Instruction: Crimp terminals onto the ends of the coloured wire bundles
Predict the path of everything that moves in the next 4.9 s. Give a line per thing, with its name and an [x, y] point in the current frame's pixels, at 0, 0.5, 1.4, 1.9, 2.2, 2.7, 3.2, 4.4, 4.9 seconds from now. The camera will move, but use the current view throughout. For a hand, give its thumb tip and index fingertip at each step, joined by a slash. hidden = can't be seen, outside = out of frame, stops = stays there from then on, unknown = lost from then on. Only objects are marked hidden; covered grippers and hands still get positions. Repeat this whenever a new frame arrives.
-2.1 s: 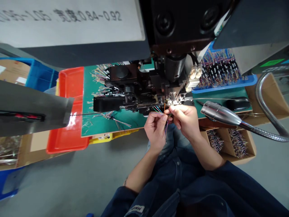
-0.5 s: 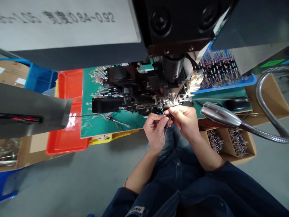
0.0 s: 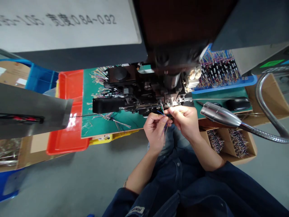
coloured wire bundle with black sleeve: [166, 117] [168, 118] [168, 118] [167, 118] [168, 118] [169, 118] [169, 118] [237, 122] [225, 96]
left hand: [166, 116]/[163, 119] [167, 117]/[165, 121] [167, 117]/[166, 121] [167, 116]/[165, 120] [167, 116]/[166, 120] [167, 117]/[165, 120] [167, 117]/[164, 120] [201, 147]/[198, 143] [150, 144]/[150, 140]
right hand: [167, 106]/[163, 114] [167, 108]/[162, 112] [164, 109]/[161, 114] [168, 106]/[164, 114] [167, 107]/[162, 113] [167, 107]/[164, 114] [167, 107]/[164, 114] [239, 120]/[229, 124] unknown

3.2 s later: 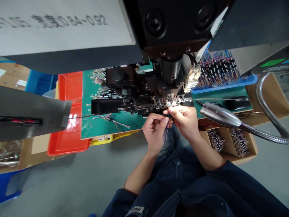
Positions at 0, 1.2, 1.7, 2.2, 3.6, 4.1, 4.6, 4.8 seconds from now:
coloured wire bundle with black sleeve: [168, 119] [237, 122] [225, 96] [216, 75] hidden hidden hidden hidden
coloured wire bundle with black sleeve: [111, 119] [111, 119] [111, 119] [111, 119] [117, 122] [136, 137] [165, 140] [167, 139]
left hand: [166, 117]/[163, 120] [200, 148]/[197, 143] [149, 145]/[149, 141] [118, 128]/[122, 122] [118, 127]/[121, 122] [140, 139]/[129, 139] [162, 135]/[159, 131] [162, 132]/[160, 132]
right hand: [167, 107]/[164, 115] [239, 120]/[229, 124] unknown

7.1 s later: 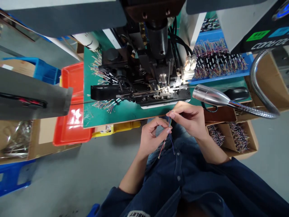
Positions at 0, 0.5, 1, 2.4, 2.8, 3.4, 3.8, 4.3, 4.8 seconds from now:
coloured wire bundle with black sleeve: [169, 129] [166, 121] [164, 111] [163, 108] stops
left hand: [172, 130]/[168, 130] [167, 117]/[164, 118] [163, 110]/[161, 110] [161, 106]/[161, 109] [160, 105]/[159, 108] [162, 105]/[161, 110] [161, 104]/[161, 107] [162, 106]/[162, 109] [160, 104]/[160, 107]
right hand: [169, 115]/[169, 119] [167, 111]/[162, 110] [165, 100]/[160, 107] [163, 95]/[160, 104] [164, 93]/[159, 102] [163, 96]/[159, 104] [163, 94]/[160, 103] [162, 97]/[160, 104] [163, 93]/[160, 102]

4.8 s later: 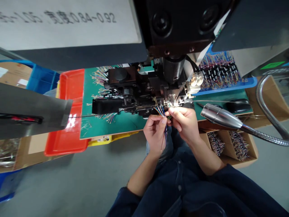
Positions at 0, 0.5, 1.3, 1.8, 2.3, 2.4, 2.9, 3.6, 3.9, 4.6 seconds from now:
right hand: [168, 107]/[164, 116] [165, 111]/[161, 116] [167, 108]/[164, 117] [167, 110]/[163, 118] [168, 108]/[162, 114] [168, 107]/[162, 115] [164, 113]/[163, 118] [167, 108]/[162, 115] [163, 114]/[161, 114] [167, 108]/[164, 117]

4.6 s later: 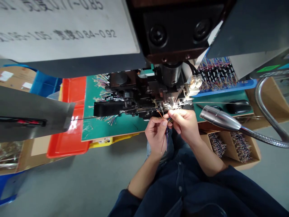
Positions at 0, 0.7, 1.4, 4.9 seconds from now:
left hand: [165, 120]/[164, 123] [165, 121]/[164, 125] [167, 121]/[166, 125] [121, 116]/[119, 111]
right hand: [167, 110]/[164, 119] [167, 110]/[164, 119] [165, 113]/[162, 118] [211, 134]/[207, 130]

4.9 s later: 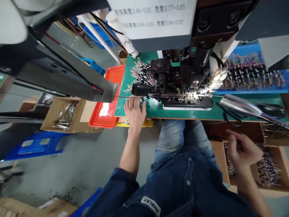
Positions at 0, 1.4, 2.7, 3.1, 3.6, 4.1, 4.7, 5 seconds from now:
coloured wire bundle with black sleeve: [144, 99] [182, 132] [189, 130] [189, 131] [184, 134] stops
left hand: [145, 102]/[144, 99] [185, 124]/[183, 126] [192, 133]/[182, 116] [190, 130]/[186, 127] [189, 129]/[185, 130] [191, 130]/[187, 132] [188, 129]/[184, 130] [189, 129]/[185, 131]
right hand: [228, 135]/[223, 130] [182, 139]/[182, 145] [195, 128]/[193, 127] [191, 130]/[191, 132] [192, 126]/[190, 124] [188, 131]/[194, 134] [192, 127]/[191, 125] [190, 131]/[191, 131]

